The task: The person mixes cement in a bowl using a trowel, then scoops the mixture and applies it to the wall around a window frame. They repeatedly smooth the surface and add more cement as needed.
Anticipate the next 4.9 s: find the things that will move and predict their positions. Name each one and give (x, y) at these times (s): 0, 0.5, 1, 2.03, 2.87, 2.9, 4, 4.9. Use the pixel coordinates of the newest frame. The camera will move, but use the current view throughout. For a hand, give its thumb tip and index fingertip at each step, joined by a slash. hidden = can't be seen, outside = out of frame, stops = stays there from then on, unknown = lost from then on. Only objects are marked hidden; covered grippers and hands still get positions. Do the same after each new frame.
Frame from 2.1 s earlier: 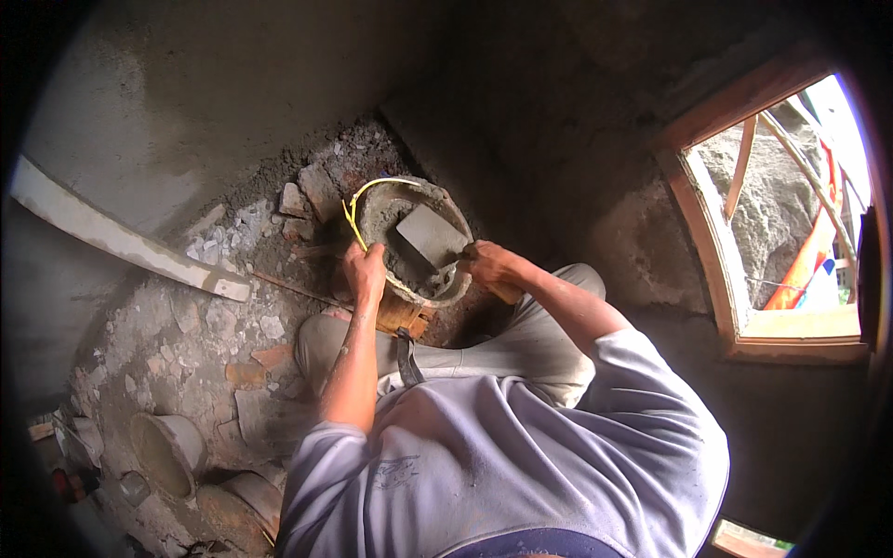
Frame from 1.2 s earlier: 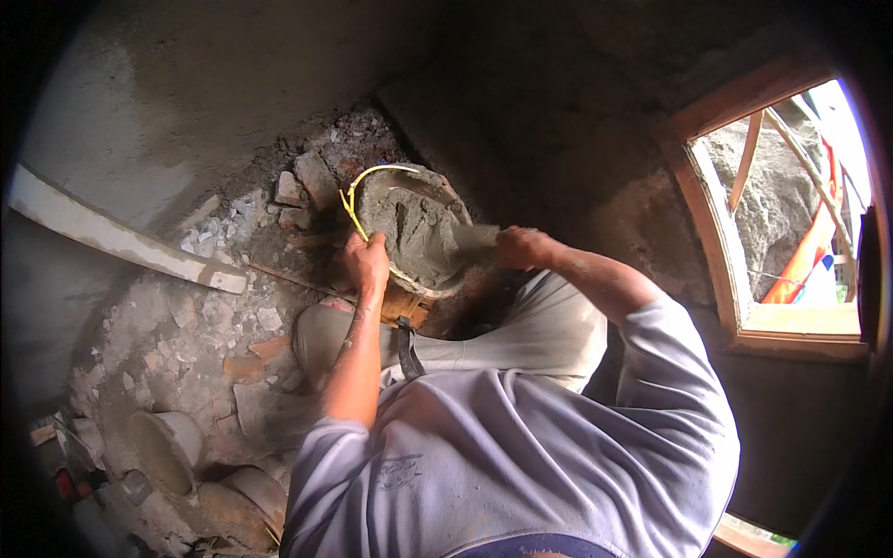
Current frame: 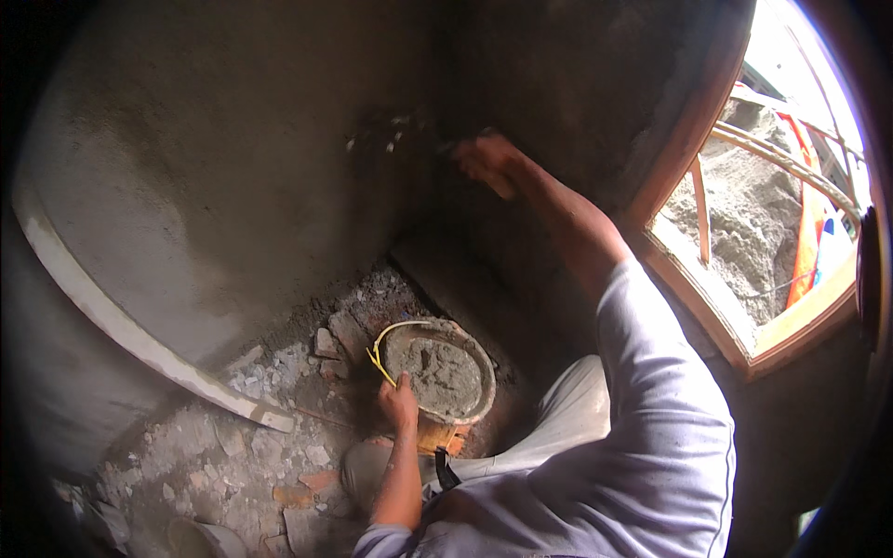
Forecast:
trowel with wooden handle: (435, 148) (474, 360) (463, 379) (495, 295) (467, 389) (473, 384) (489, 352) (462, 402)
left hand: (404, 376)/(397, 387) (397, 377)/(393, 392) (388, 368)/(394, 380) (399, 365)/(393, 381) (399, 365)/(398, 381) (399, 364)/(398, 380) (413, 357)/(404, 370) (407, 361)/(402, 377)
right hand: (456, 176)/(453, 176) (500, 365)/(496, 358) (486, 392)/(487, 382) (518, 308)/(518, 302) (486, 401)/(490, 392) (490, 398)/(495, 388) (512, 365)/(513, 356) (483, 415)/(481, 412)

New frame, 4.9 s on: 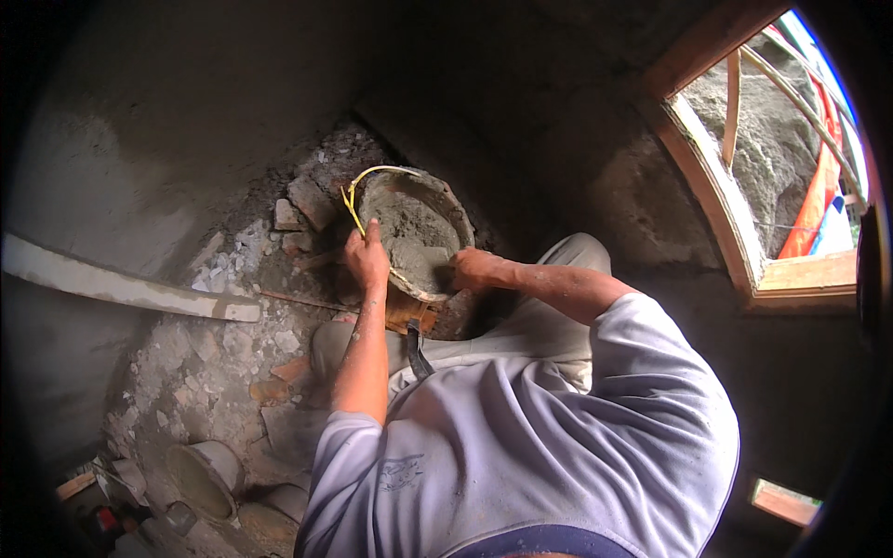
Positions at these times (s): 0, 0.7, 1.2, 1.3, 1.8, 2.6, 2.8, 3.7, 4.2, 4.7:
trowel with wooden handle: (441, 268) (448, 222) (621, 100) (588, 144) (435, 260) (443, 253) (456, 239) (467, 180) (452, 224) (435, 267)
left hand: (377, 220)/(372, 240) (363, 226)/(356, 228) (368, 226)/(362, 239) (369, 224)/(361, 235) (376, 233)/(370, 245) (379, 223)/(375, 247) (365, 222)/(368, 243) (378, 228)/(368, 245) (387, 243)/(380, 256) (384, 231)/(376, 252)
right hand: (463, 284)/(461, 280) (482, 240)/(483, 229) (620, 128)/(619, 135) (600, 171)/(602, 175) (459, 264)/(461, 261) (464, 276)/(463, 263) (481, 258)/(484, 247) (504, 198)/(504, 189) (473, 250)/(473, 248) (459, 283)/(460, 275)

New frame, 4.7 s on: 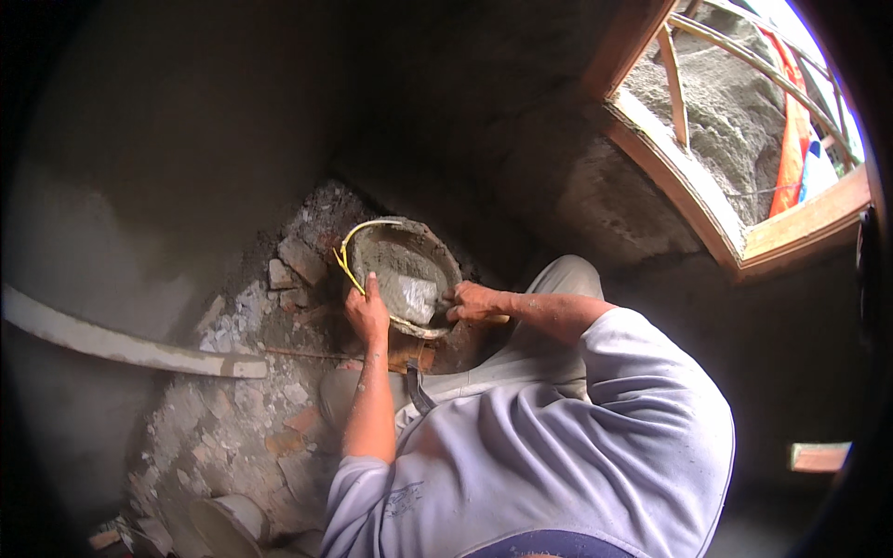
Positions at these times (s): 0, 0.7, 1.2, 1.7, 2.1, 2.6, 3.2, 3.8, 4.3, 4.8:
cement-coated bucket with yellow handle: (406, 276) (374, 290) (372, 290) (361, 302) (361, 303) (365, 298) (359, 292) (377, 301) (399, 320) (461, 337)
trowel with wooden handle: (431, 301) (464, 229) (479, 220) (477, 203) (476, 191) (416, 220) (436, 226) (432, 287) (533, 269) (464, 369)
left hand: (377, 271)/(372, 293) (331, 309)/(332, 311) (324, 315)/(327, 319) (316, 322)/(319, 330) (315, 327)/(316, 332) (319, 321)/(321, 324) (313, 311)/(315, 316) (345, 321)/(342, 334) (376, 363)/(373, 369) (390, 417)/(386, 432)
right hand: (456, 313)/(457, 306) (496, 238)/(497, 239) (494, 233)/(494, 225) (493, 226)/(494, 220) (488, 217)/(489, 211) (452, 219)/(453, 219) (461, 243)/(463, 232) (446, 319)/(456, 308) (564, 309)/(566, 296) (527, 394)/(520, 379)

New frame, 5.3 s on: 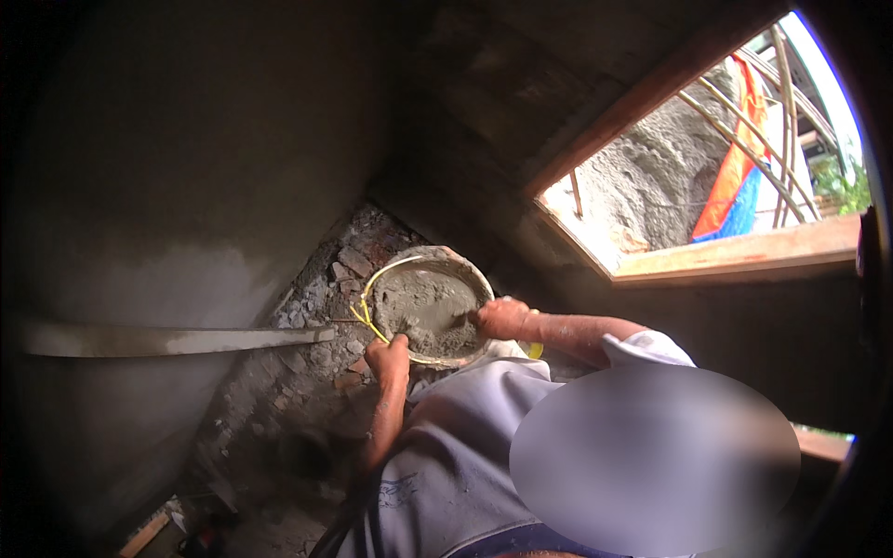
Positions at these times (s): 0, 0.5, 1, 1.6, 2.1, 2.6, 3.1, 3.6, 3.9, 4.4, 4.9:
cement-coated bucket with yellow handle: (430, 306) (402, 319) (397, 321) (388, 313) (366, 340) (378, 325) (388, 308) (406, 303) (416, 305) (384, 326) (353, 352)
trowel with wooden handle: (465, 322) (437, 288) (425, 343) (428, 313) (445, 309) (454, 272) (486, 237) (431, 318) (443, 325) (422, 323) (416, 303)
left hand: (399, 338)/(395, 349) (371, 353)/(366, 364) (372, 352)/(368, 365) (357, 350)/(355, 354) (347, 372)/(348, 378) (354, 358)/(352, 362) (353, 339)/(352, 338) (372, 333)/(368, 336) (382, 334)/(377, 337) (357, 364)/(356, 367) (334, 386)/(335, 389)
right hand: (482, 332)/(479, 323) (461, 311)/(461, 300) (450, 358)/(449, 353) (452, 326)/(460, 320) (477, 308)/(470, 308) (483, 298)/(481, 282) (507, 275)/(509, 259) (464, 328)/(458, 321) (459, 336)/(454, 332) (443, 336)/(440, 324) (470, 313)/(461, 309)

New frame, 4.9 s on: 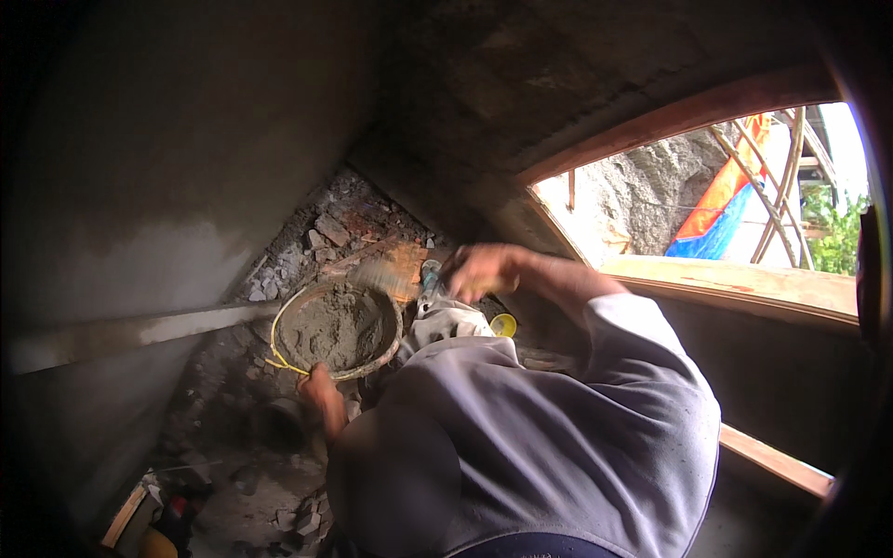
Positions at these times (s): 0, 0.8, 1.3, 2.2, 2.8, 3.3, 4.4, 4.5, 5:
cement-coated bucket with yellow handle: (336, 328) (380, 282) (376, 294) (418, 322) (455, 366) (481, 395) (486, 393) (478, 389) (409, 358)
trowel with wooden handle: (410, 286) (391, 281) (384, 313) (436, 341) (463, 380) (486, 405) (494, 400) (489, 395) (431, 360)
orange plastic water bucket: hidden hidden (570, 423) (570, 423) (570, 423) (570, 423) (576, 431) (578, 433) (523, 381)
left hand: (316, 363)/(316, 365) (345, 311)/(339, 321) (336, 308)/(331, 299) (360, 325)/(360, 318) (410, 364)/(404, 365) (461, 404)/(458, 399) (465, 411)/(464, 410) (450, 408)/(450, 410) (371, 394)/(363, 384)
right hand: (466, 302)/(456, 296) (410, 309)/(409, 305) (392, 339)/(400, 324) (431, 438)/(432, 439) (471, 471)/(467, 470) (527, 458)/(524, 459) (590, 443)/(586, 443) (594, 447)/(589, 447) (546, 400)/(543, 403)

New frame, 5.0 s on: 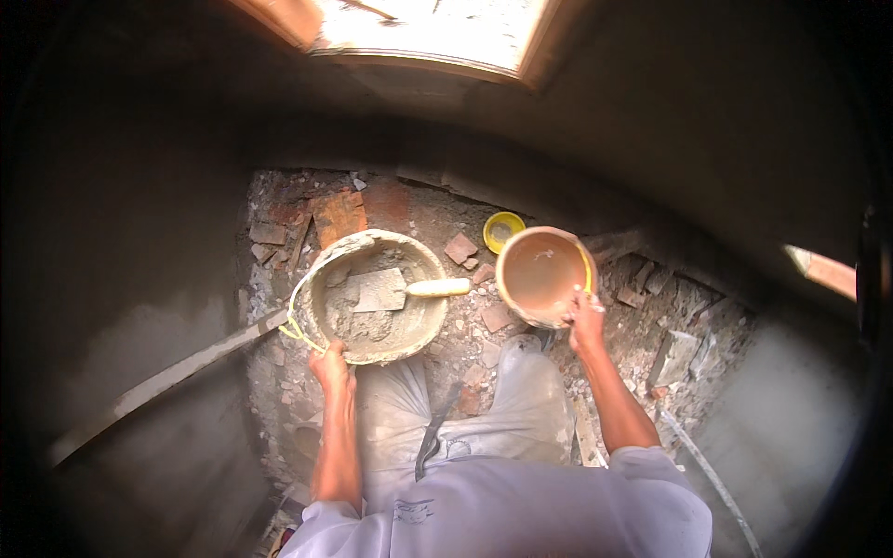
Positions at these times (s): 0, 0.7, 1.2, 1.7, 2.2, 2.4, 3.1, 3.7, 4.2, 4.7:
cement-coated bucket with yellow handle: (374, 296) (305, 342) (302, 336) (342, 273) (389, 240) stops
trowel with wooden handle: (402, 289) (320, 328) (320, 324) (368, 272) (414, 250) (416, 245) (410, 245) (398, 239) (410, 245) (428, 224)
orange plastic water bucket: (546, 276) (329, 201) (391, 263) (540, 306) (549, 321) (552, 317) (542, 309) stops
left hand: (342, 346)/(334, 339) (297, 382)/(299, 382) (285, 378)/(288, 375) (304, 306)/(304, 306) (345, 256)/(344, 256) (352, 247)/(351, 247) (348, 221)/(346, 230) (359, 220)/(353, 234) (364, 222)/(356, 234) (358, 232)/(354, 238)
right hand: (577, 288)/(575, 294) (327, 213)/(334, 220) (401, 283)/(403, 291) (552, 322)/(547, 325) (576, 345)/(569, 347) (590, 341)/(584, 344) (557, 309)/(552, 311) (407, 246)/(402, 236) (428, 269)/(436, 257) (449, 254)/(445, 240)

